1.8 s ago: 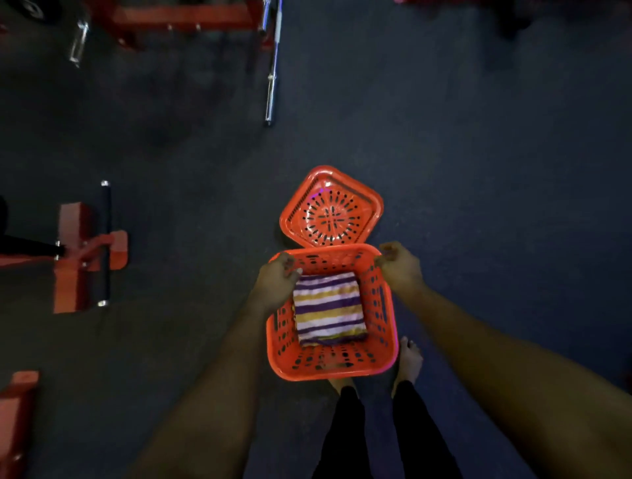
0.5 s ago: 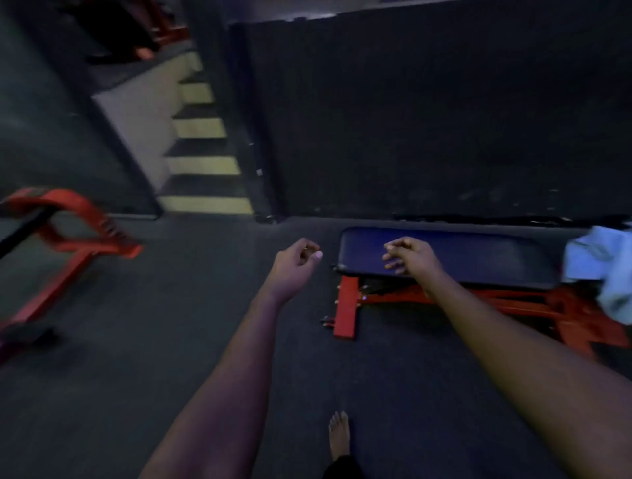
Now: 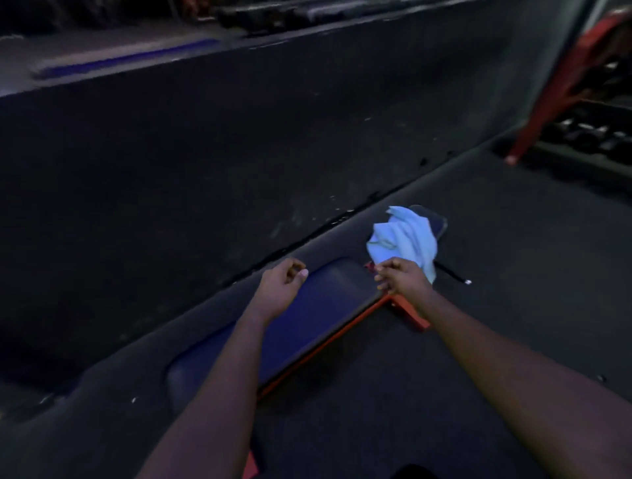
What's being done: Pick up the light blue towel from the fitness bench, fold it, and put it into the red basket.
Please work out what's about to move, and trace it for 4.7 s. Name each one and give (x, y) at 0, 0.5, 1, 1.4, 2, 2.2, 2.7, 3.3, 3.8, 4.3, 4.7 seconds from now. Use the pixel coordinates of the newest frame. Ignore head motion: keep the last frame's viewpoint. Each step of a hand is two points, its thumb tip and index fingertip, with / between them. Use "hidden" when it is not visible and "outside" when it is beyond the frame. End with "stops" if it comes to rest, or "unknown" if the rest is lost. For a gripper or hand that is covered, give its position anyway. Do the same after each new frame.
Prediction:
light blue towel: (405, 240) (405, 240) (401, 242) (405, 238) (403, 179) (400, 157) (408, 161) (432, 126) (411, 190) (408, 163) (424, 153)
left hand: (305, 271)/(306, 273) (393, 216)/(391, 217) (403, 211)/(406, 206) (402, 201)/(404, 203) (414, 123)/(411, 124) (405, 79)/(400, 79) (343, 19)/(333, 29) (348, 26)/(328, 40) (394, 76)/(371, 72) (403, 65)/(409, 62) (375, 131)/(373, 128)
right hand: (380, 270)/(378, 272) (433, 222)/(434, 223) (413, 230)/(419, 219) (427, 224)/(426, 219) (420, 159)/(429, 156) (429, 147)/(438, 144) (488, 125)/(504, 132) (552, 58)/(568, 66) (441, 88)/(442, 95) (414, 92)/(423, 85) (447, 61)/(442, 59)

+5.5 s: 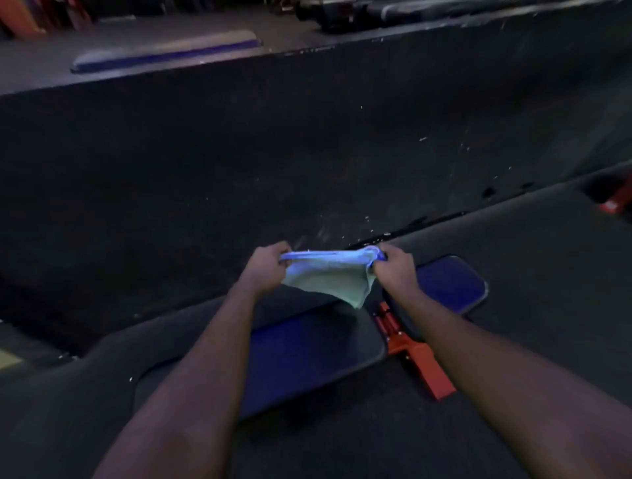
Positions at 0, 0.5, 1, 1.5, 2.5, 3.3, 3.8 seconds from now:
light blue towel: (331, 274) (318, 353) (326, 385) (342, 360) outside hidden hidden
left hand: (284, 264)/(288, 263) (287, 337)/(289, 337) (310, 318)/(291, 312) (323, 300)/(318, 291) outside unknown
right hand: (376, 266)/(376, 265) (362, 354)/(362, 354) (343, 333)/(364, 333) (358, 318)/(362, 321) outside unknown

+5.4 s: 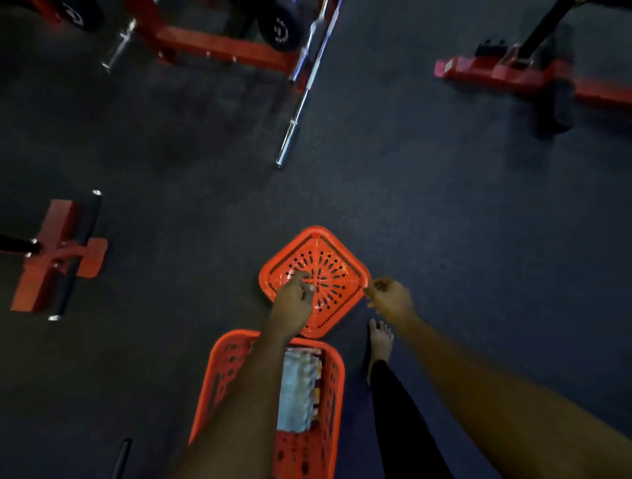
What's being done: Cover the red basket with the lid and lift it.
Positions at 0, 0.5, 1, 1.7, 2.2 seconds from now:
red perforated basket lid: (315, 279) (320, 273) (316, 261) (279, 407) (276, 411)
right hand: (364, 294)/(368, 297) (360, 281)/(363, 277) (353, 286)/(344, 280) (330, 428)/(340, 421) (312, 439)/(344, 419)

